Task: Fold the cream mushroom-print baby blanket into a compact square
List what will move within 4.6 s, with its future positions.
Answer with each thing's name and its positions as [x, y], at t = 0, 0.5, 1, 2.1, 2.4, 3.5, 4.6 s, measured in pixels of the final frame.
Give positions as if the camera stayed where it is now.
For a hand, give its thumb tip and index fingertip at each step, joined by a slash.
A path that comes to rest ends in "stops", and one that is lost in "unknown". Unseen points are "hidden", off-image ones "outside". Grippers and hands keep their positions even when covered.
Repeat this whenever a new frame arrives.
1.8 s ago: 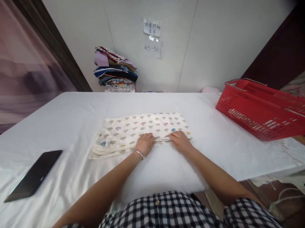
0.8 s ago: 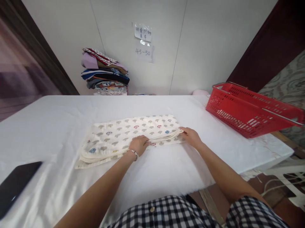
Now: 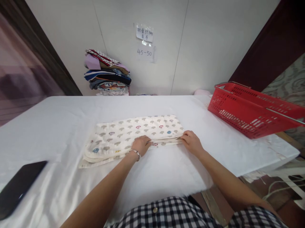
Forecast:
right hand: [183, 139]/[181, 140] [182, 138]/[179, 137] [186, 139]/[182, 139] [172, 141]/[170, 142] [176, 144]/[172, 145] [171, 143]/[170, 144] [176, 143]/[173, 145]

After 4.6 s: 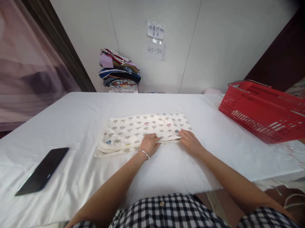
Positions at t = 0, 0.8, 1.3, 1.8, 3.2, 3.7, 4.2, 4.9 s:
right hand: [183, 141]/[180, 143] [192, 140]/[189, 140] [194, 141]/[191, 140] [193, 141]/[193, 137] [195, 143]/[193, 143] [194, 145]/[193, 141] [190, 141]/[189, 140] [192, 137]/[190, 136]

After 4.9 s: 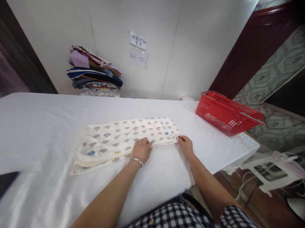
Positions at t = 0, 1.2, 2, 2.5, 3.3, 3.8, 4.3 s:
cream mushroom-print baby blanket: [129, 137] [130, 136] [130, 137] [130, 137] [131, 137] [134, 137] [139, 137]
right hand: [180, 138]/[178, 137] [179, 138]/[177, 137] [183, 142]/[183, 143] [183, 139]/[181, 138] [184, 139]/[182, 140] [182, 139]/[180, 131] [169, 143]/[169, 135]

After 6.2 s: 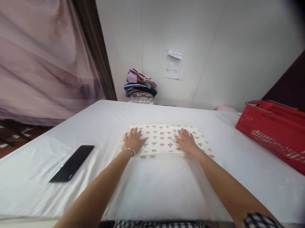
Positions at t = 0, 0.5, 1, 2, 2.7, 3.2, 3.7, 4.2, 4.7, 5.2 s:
left hand: [144, 138]/[140, 132] [144, 141]/[138, 134] [145, 141]/[139, 134] [146, 140]/[142, 134] [154, 142]/[153, 139] [193, 153]/[192, 154] [192, 151]/[193, 153] [194, 155]/[194, 155] stops
right hand: [179, 138]/[181, 132] [191, 130]/[191, 128] unknown

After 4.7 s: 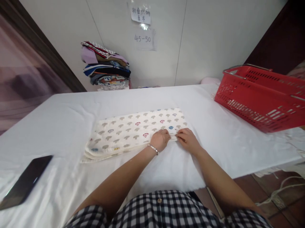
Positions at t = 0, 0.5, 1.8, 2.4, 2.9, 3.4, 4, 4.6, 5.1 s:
right hand: [179, 137]/[174, 137] [178, 138]/[174, 137] [179, 138]/[178, 139] [179, 139]/[176, 139] [178, 137]/[175, 136] [177, 140]/[175, 139] [178, 137]/[175, 138] [183, 135]/[177, 131] [189, 136]/[180, 131]

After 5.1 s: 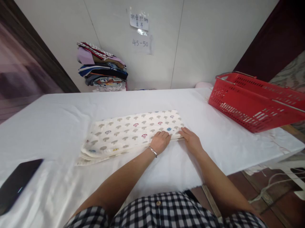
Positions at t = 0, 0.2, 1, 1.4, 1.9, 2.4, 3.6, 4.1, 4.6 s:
cream mushroom-print baby blanket: [133, 132] [133, 132] [139, 131] [140, 132] [139, 132] [139, 133] [137, 132] stops
left hand: [169, 138]/[170, 139] [169, 139]/[170, 140] [165, 142]/[166, 141] [135, 147]/[138, 143] [97, 164]/[103, 152] [85, 155]/[85, 158] [109, 144]/[101, 136] [116, 132]/[109, 125] [116, 133]/[110, 125]
right hand: [186, 137]/[178, 132] [186, 141]/[178, 134] [172, 135]/[173, 128] [172, 135]/[173, 128] [173, 136]/[174, 129] [172, 136]/[174, 128] [170, 134]/[172, 128] unknown

